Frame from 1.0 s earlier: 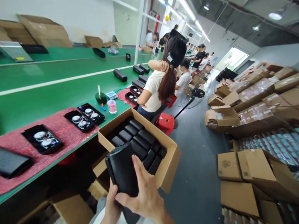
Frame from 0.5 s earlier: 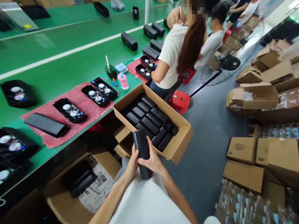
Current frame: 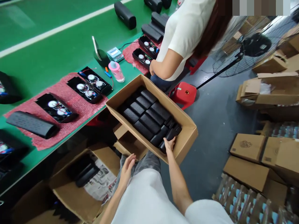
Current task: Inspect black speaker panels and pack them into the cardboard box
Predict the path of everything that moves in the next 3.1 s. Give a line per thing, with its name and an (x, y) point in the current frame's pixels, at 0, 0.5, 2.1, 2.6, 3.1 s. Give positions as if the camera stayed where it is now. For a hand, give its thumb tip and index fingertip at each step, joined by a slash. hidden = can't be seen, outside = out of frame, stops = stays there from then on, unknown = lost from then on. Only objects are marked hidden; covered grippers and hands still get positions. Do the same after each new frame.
black speaker panel: (87, 176) (87, 176) (87, 176) (93, 175) (101, 174)
left hand: (134, 159)/(134, 154) (123, 174)/(125, 172) (100, 179)/(102, 178) unknown

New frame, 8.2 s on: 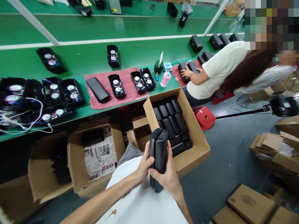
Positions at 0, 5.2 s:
black speaker panel: (93, 140) (209, 198)
left hand: (152, 156)/(154, 139) (143, 149)/(168, 155)
right hand: (151, 168)/(168, 142) (256, 206)/(203, 160)

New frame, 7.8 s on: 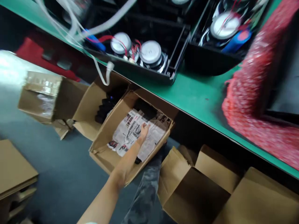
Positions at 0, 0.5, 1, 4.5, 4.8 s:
black speaker panel: (146, 110) (146, 119) outside hidden hidden

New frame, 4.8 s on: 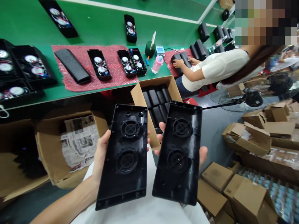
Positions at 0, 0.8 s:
black speaker panel: (124, 156) (133, 133)
black speaker panel: (179, 152) (150, 135)
left hand: (111, 129)/(143, 130) (128, 137)/(133, 122)
right hand: (207, 143)/(171, 126) (142, 154)/(157, 119)

